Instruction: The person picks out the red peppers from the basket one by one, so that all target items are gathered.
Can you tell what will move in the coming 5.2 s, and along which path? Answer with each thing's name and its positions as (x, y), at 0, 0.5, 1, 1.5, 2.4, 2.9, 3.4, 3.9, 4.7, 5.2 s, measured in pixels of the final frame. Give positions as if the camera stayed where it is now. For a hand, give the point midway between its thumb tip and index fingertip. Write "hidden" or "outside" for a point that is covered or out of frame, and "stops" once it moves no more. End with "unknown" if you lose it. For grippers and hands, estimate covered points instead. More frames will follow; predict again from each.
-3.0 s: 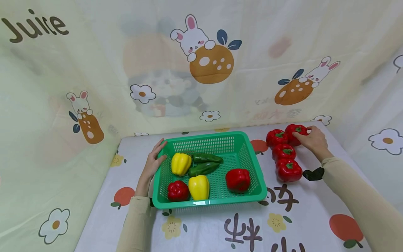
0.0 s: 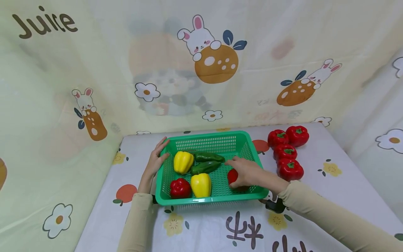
red bell pepper: (234, 178) (234, 179) (227, 176) (228, 172) (270, 139) (299, 134) (309, 140) (309, 146) (307, 150) (308, 151)
right hand: (233, 174) (237, 177) (235, 173) (236, 170) (277, 139) (305, 135) (316, 139) (316, 145) stops

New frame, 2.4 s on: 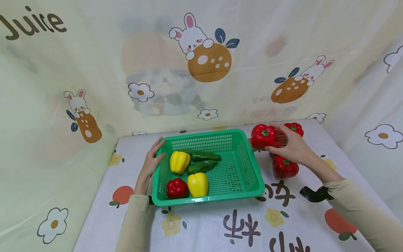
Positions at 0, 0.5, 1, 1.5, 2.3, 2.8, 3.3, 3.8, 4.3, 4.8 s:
red bell pepper: (264, 137) (293, 132) (303, 137) (304, 143) (301, 147) stops
right hand: (272, 137) (300, 132) (311, 135) (311, 142) (308, 145) (310, 143) (308, 136) (281, 134) (248, 138) (214, 157)

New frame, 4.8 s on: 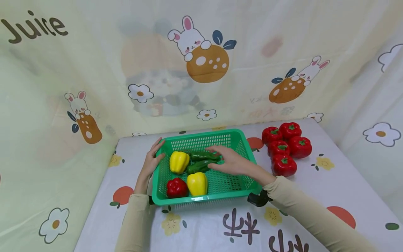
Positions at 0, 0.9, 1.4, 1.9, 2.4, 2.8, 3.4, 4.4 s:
red bell pepper: (177, 188) (177, 188) (176, 188) (176, 188) (175, 184) (177, 179) (186, 173) (199, 161)
right hand: (213, 156) (184, 180) (183, 186) (184, 186) (182, 180) (184, 174) (189, 170) (202, 157)

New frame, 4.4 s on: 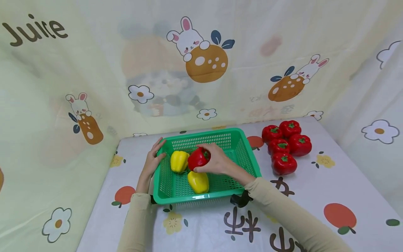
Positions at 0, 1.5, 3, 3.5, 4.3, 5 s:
red bell pepper: (199, 160) (274, 141) (312, 161) (310, 162) (307, 163) (306, 162)
right hand: (202, 156) (274, 140) (311, 160) (310, 160) stops

